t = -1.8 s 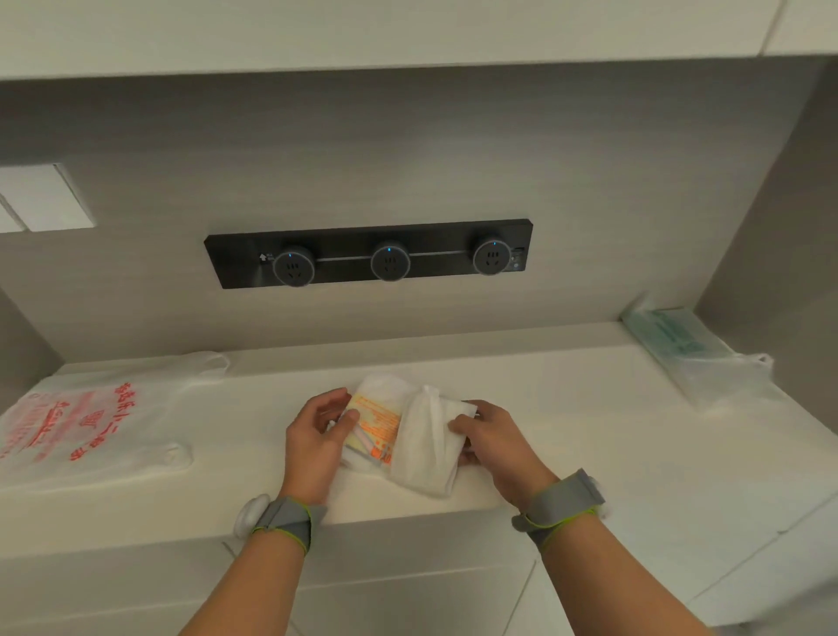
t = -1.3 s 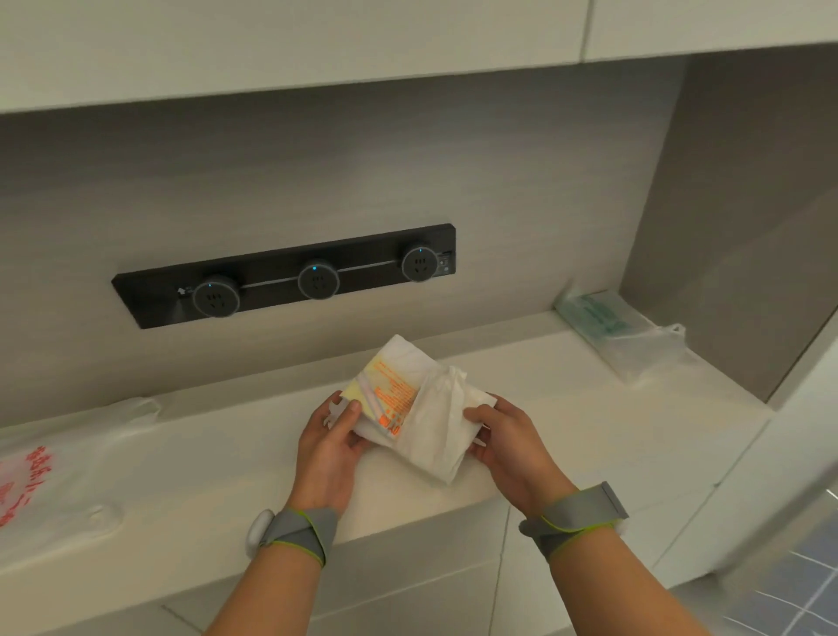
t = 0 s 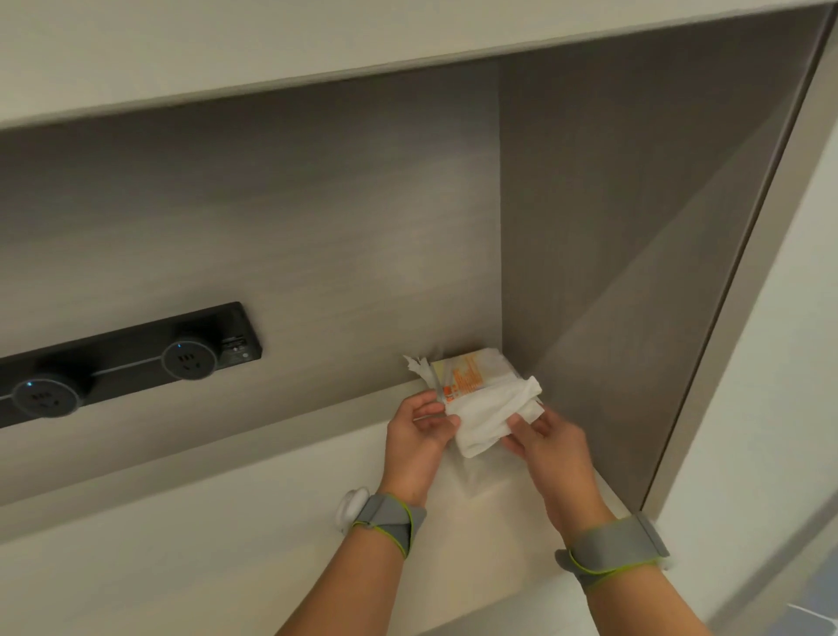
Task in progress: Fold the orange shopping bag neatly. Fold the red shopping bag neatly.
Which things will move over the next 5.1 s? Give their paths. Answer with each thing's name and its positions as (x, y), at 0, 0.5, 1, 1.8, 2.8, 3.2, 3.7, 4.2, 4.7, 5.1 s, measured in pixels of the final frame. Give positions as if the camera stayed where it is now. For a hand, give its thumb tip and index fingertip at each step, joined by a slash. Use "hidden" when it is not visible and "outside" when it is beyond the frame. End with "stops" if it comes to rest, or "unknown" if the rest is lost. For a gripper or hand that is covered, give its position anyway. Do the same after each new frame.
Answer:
white plastic bag with red lettering: outside outside outside outside outside outside outside (17, 603) (126, 574) (122, 573)
left hand: (456, 420)/(439, 395) (462, 433)/(456, 410) (375, 454)/(369, 434) outside outside outside outside outside outside outside
right hand: (512, 416)/(509, 402) (522, 433)/(552, 399) (410, 461)/(411, 421) outside outside outside outside outside (170, 612)/(175, 595) outside

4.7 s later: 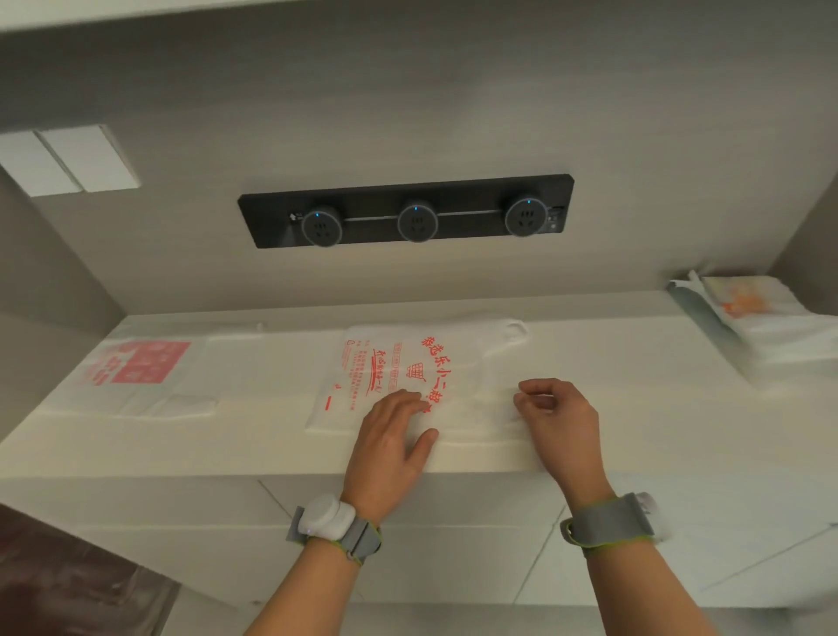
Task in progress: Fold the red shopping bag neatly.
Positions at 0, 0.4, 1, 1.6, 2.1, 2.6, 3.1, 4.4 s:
white plastic bag with red lettering: (412, 378) (407, 375) (410, 390) (415, 394) (416, 377) (429, 393) (438, 383) (425, 406)
left hand: (432, 429)/(426, 405) (444, 443)/(434, 409) (406, 475)/(394, 434) (360, 452)/(360, 441) (351, 364)/(339, 339) (360, 361)/(349, 330) (414, 389)/(418, 381) (414, 453)/(414, 405)
right hand: (522, 397)/(522, 388) (493, 415)/(484, 399) (459, 478)/(461, 444) (480, 429)/(474, 424) (463, 341)/(460, 343) (452, 340)/(448, 327) (438, 352)/(438, 341) (485, 456)/(449, 414)

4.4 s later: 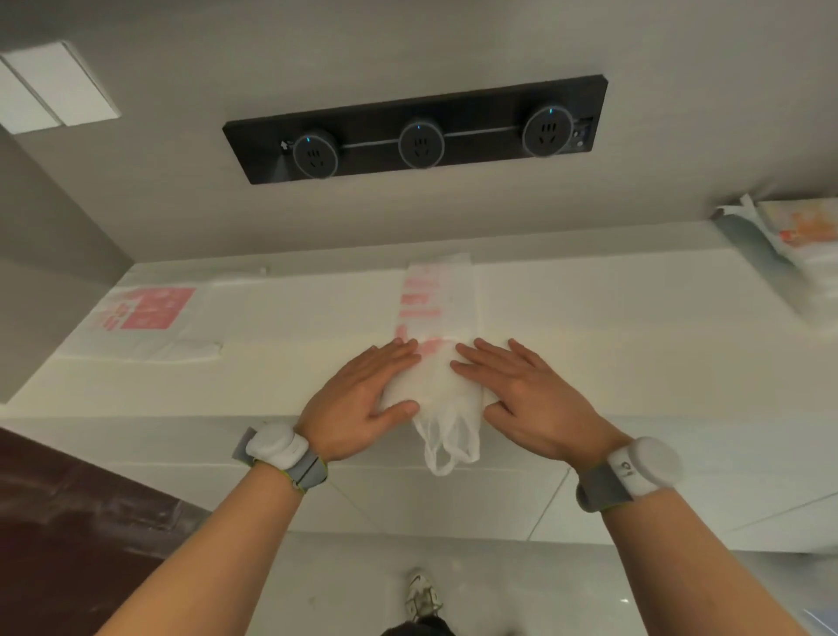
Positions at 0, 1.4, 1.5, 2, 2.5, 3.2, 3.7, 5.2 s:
white plastic bag with red lettering: (436, 354) (457, 350) (461, 350) (459, 347) (438, 359) (388, 425) (369, 429) (721, 279)
left hand: (416, 398)/(418, 349) (426, 333)/(410, 306) (430, 337)/(414, 311) (423, 329)/(409, 310) (399, 369)/(386, 354) (349, 436)/(337, 420) (314, 450)/(294, 412) (741, 285)/(744, 253)
right hand: (491, 401)/(455, 359) (482, 321)/(507, 343) (481, 330)/(506, 345) (476, 311)/(496, 321) (455, 319)/(467, 300) (390, 392)/(398, 360) (373, 404)/(392, 372) outside

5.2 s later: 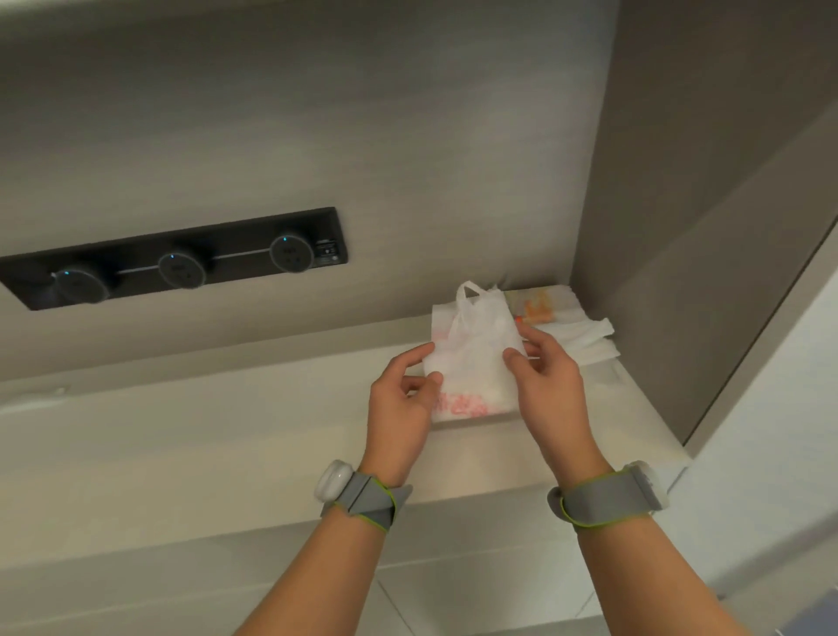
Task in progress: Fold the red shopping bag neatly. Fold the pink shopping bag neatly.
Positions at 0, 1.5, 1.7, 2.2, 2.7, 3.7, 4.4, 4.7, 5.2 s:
white plastic bag with red lettering: (473, 359) (547, 322) stops
translucent plastic bag with pink block print: (26, 409) (26, 409) (26, 409) (26, 409) (26, 409) (26, 409) (28, 443) (101, 443) (201, 430)
left hand: (436, 376)/(434, 348) (492, 358)/(485, 335) (455, 372)/(450, 352) (302, 414)/(305, 395) (109, 480)/(124, 458) outside outside outside (48, 528)/(73, 503)
right hand: (511, 350)/(513, 324) (523, 340)/(516, 326) (476, 362)/(472, 344) (330, 409)/(328, 386) (139, 474)/(147, 446) outside outside (16, 513)/(43, 494) (140, 498)/(164, 488)

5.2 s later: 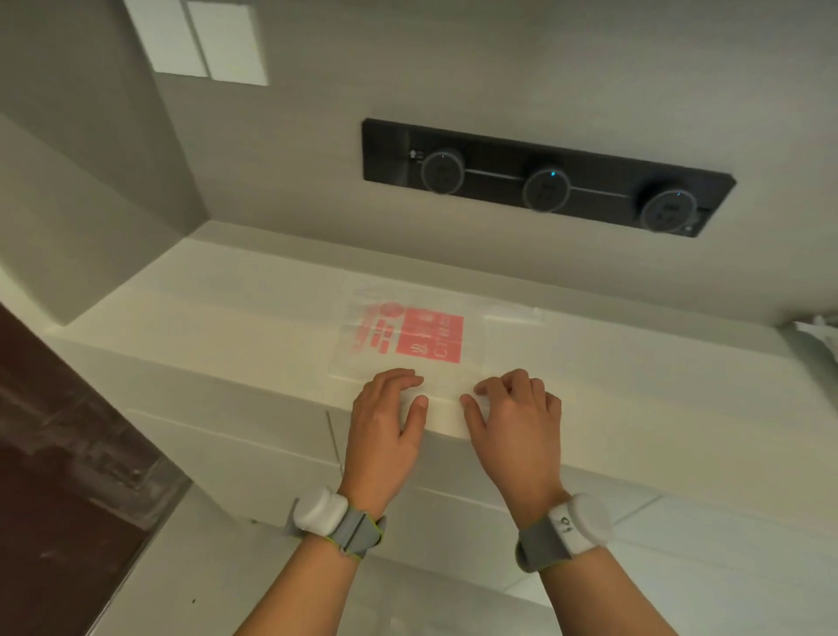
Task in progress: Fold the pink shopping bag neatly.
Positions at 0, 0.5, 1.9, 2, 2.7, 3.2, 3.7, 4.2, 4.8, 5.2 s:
translucent plastic bag with pink block print: (429, 341) (518, 359) (533, 384) (533, 375) (528, 375) (543, 367) (546, 387) (544, 394) (541, 406) (553, 399)
left hand: (420, 396)/(422, 379) (545, 424)/(541, 407) (535, 414)/(540, 402) (535, 384)/(540, 364) (519, 330)/(531, 312) (579, 381)/(589, 374) (548, 382)/(550, 376) (535, 427)/(567, 398) (570, 472)/(575, 431) (584, 414)/(583, 403)
right hand: (472, 397)/(486, 395) (600, 424)/(608, 425) (637, 427)/(623, 425) (643, 400)/(629, 398) (601, 346)/(592, 316) (593, 357)/(582, 343) (630, 405)/(619, 397) (654, 463)/(611, 416) (640, 474)/(616, 448) (645, 413)/(628, 424)

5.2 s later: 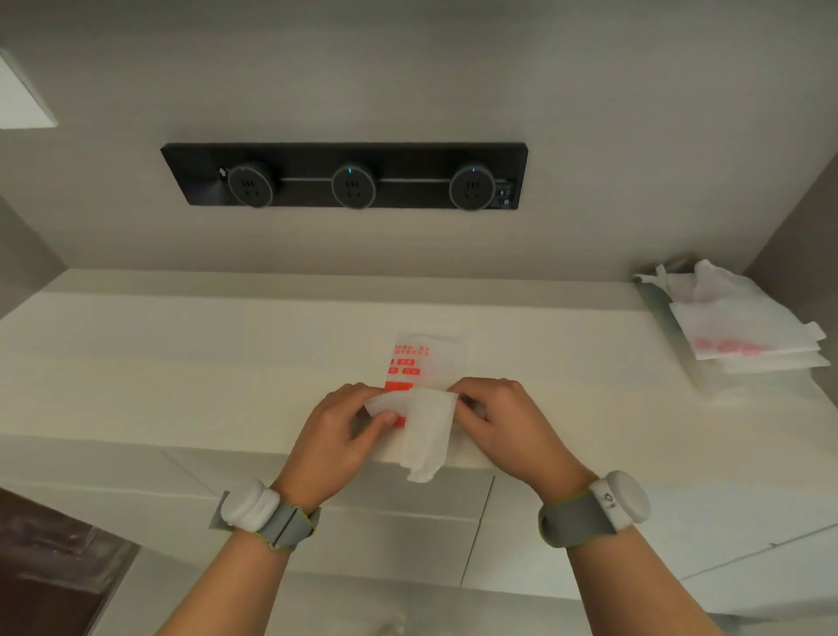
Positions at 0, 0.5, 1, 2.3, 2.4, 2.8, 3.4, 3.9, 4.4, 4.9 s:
translucent plastic bag with pink block print: (424, 393) (418, 372) (417, 366) (400, 418) (388, 426) (331, 485) (270, 523) (382, 436) (525, 341) (678, 302)
left hand: (394, 410)/(397, 398) (398, 367)/(395, 339) (400, 366)/(400, 346) (345, 437)/(352, 440) (326, 449)/(329, 458) (301, 472)/(306, 482) (245, 522)/(247, 501) (351, 435)/(347, 407) (490, 340)/(484, 306) (647, 307)/(644, 280)
right hand: (451, 398)/(444, 411) (447, 369)/(476, 391) (438, 352)/(433, 354) (424, 380)/(411, 352) (414, 389)/(402, 360) (351, 449)/(344, 412) (311, 484)/(320, 456) (418, 436)/(447, 380) (564, 332)/(585, 321) (721, 301)/(728, 279)

